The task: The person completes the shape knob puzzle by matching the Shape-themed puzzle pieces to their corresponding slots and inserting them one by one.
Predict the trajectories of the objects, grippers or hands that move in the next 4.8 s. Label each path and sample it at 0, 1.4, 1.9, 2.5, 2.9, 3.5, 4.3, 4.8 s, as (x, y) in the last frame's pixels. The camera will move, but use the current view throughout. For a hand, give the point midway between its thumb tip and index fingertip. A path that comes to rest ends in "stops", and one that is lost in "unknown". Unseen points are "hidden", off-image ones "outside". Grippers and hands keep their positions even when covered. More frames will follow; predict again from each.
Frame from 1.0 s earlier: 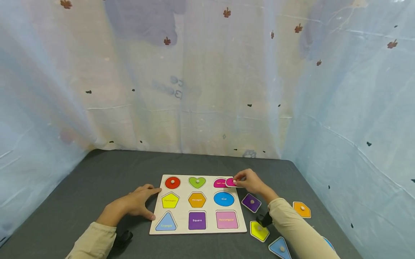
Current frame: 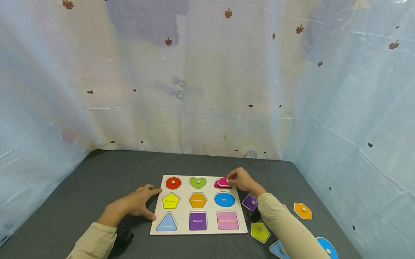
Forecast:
right hand: (225, 182) (220, 183) (221, 184) (226, 186) (232, 191) (241, 199) (249, 218) (257, 228)

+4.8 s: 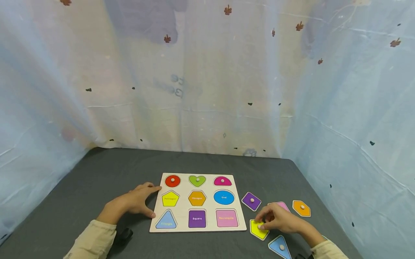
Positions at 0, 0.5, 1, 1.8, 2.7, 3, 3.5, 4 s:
yellow pentagon puzzle piece: (259, 229) (258, 229) (258, 223) (244, 211) (231, 207) (226, 204) (219, 201) (210, 199)
right hand: (255, 226) (256, 228) (255, 224) (241, 211) (228, 208) (223, 205) (215, 202) (207, 199)

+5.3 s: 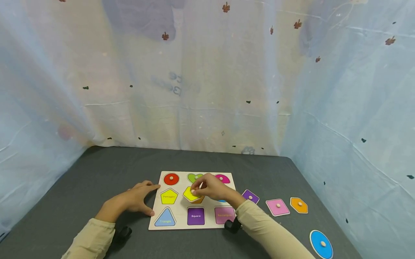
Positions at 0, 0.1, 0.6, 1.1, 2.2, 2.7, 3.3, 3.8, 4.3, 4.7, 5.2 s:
yellow pentagon puzzle piece: (192, 194) (191, 193) (184, 195) (176, 194) (169, 194) stops
right hand: (188, 194) (187, 194) (181, 195) (173, 194) (167, 195) (166, 197) (166, 197) (168, 196) (173, 194) (177, 195) (183, 197)

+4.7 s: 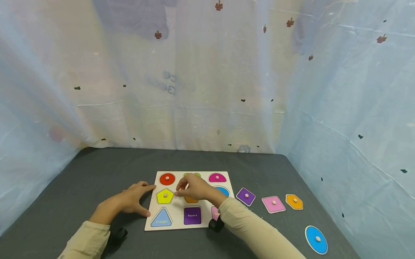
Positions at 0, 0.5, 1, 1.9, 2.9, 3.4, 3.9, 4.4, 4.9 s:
right hand: (173, 195) (180, 196) (192, 197) (211, 196) (235, 195) (247, 193) (260, 194) (272, 194) (286, 195)

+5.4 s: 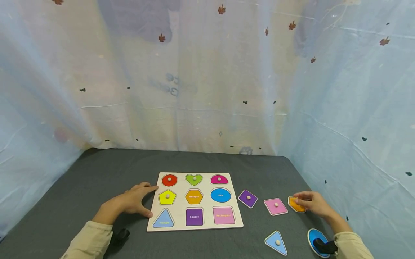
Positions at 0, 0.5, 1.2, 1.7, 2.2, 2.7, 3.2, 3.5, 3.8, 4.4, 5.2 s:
orange hexagon puzzle piece: (297, 204) (297, 204) (297, 204) (297, 201) (293, 196) (283, 192) (276, 189) (272, 188) (268, 190) (260, 190) (248, 189)
right hand: (293, 201) (296, 204) (296, 204) (296, 202) (291, 196) (281, 192) (274, 189) (271, 189) (266, 190) (258, 191) (246, 190)

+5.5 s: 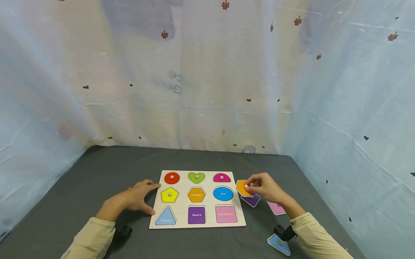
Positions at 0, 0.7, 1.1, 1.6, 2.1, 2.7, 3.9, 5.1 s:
orange hexagon puzzle piece: (245, 188) (241, 188) (239, 188) (236, 187) (232, 186) (222, 189) (202, 188) (196, 193)
right hand: (243, 188) (239, 190) (236, 190) (234, 188) (230, 187) (219, 190) (199, 189) (194, 195)

